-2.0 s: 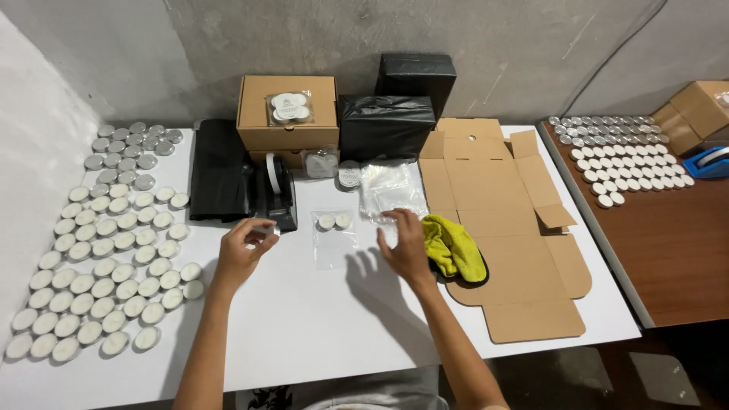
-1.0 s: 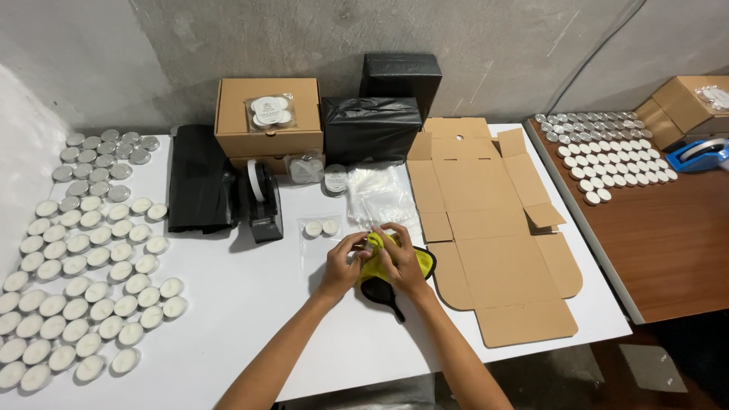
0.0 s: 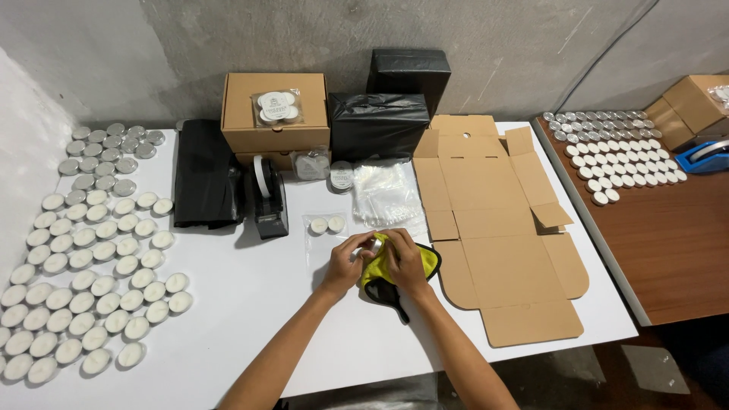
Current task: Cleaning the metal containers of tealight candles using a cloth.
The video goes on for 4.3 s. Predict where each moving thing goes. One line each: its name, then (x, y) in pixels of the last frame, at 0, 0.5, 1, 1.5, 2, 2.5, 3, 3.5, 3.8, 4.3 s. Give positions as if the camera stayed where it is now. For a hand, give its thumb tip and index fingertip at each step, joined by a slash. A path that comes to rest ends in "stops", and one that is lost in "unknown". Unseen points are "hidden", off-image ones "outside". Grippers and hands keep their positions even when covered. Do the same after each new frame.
right hand: (390, 238)/(377, 234) (387, 235)/(381, 234) (381, 245)/(374, 247) (375, 249)/(373, 251) (383, 242)/(380, 234) (382, 240)/(375, 234) (385, 242)/(379, 238) (383, 241)/(379, 236) (379, 243)/(376, 242) (387, 239)/(392, 239)

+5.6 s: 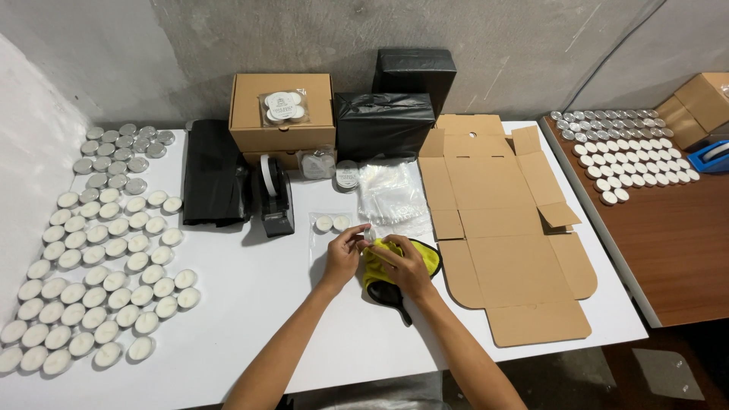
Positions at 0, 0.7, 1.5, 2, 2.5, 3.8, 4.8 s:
tealight candle in metal cup: (369, 235) (378, 245) (374, 243) (371, 238) (379, 246) (378, 245) (374, 240)
left hand: (367, 237)/(369, 225) (379, 249)/(381, 234) (375, 248)/(380, 233) (372, 242)/(375, 230) (378, 250)/(382, 235) (379, 249)/(381, 236) (371, 242)/(375, 230)
right hand: (382, 251)/(374, 249) (390, 240)/(387, 235) (385, 245)/(378, 242) (379, 248)/(383, 243) (390, 239)/(387, 238) (388, 239)/(386, 237) (385, 253)/(376, 231)

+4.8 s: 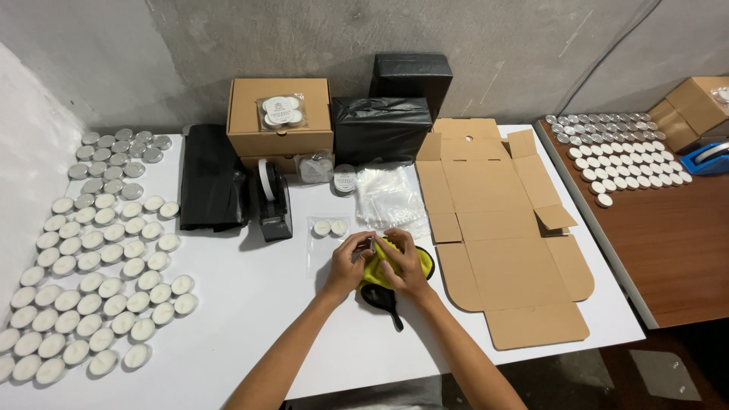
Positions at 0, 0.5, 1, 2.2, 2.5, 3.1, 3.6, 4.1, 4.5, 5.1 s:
right hand: (384, 256)/(375, 235) (389, 243)/(380, 241) (377, 255)/(370, 254) (389, 240)/(383, 237) (384, 245)/(378, 246) (392, 240)/(395, 240) (391, 246)/(377, 240) (391, 246)/(377, 245) (390, 248)/(376, 248) (380, 250)/(381, 249)

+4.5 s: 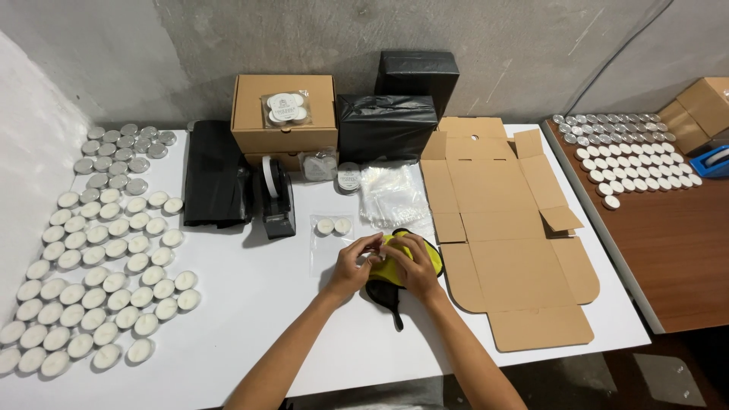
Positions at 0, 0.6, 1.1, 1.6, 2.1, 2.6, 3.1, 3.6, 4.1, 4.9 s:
right hand: (393, 248)/(380, 248) (383, 250)/(385, 248) (392, 241)/(389, 239) (393, 243)/(387, 244) (381, 252)/(383, 251) (392, 246)/(388, 241) (395, 246)/(391, 238) (396, 245)/(385, 239) (384, 256)/(380, 245) (387, 247)/(386, 241)

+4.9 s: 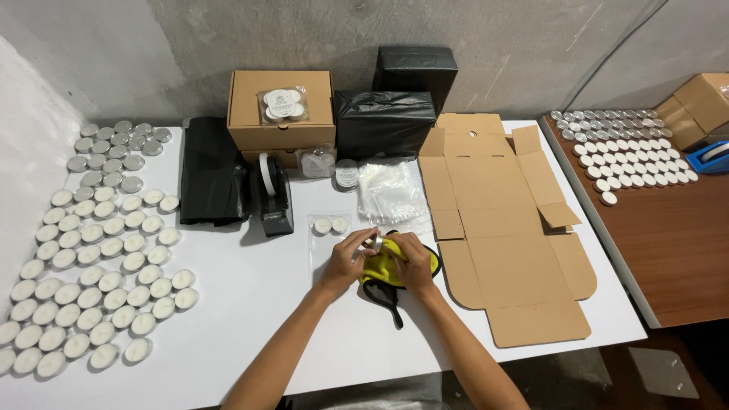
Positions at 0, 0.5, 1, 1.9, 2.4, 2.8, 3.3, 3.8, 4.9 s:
right hand: (385, 244)/(384, 238) (388, 242)/(384, 239) (390, 242)/(386, 241) (384, 246)/(389, 236) (382, 248)/(383, 237) (383, 250)/(385, 243) (397, 235)/(400, 235) (389, 247)/(379, 231) (381, 249)/(382, 232)

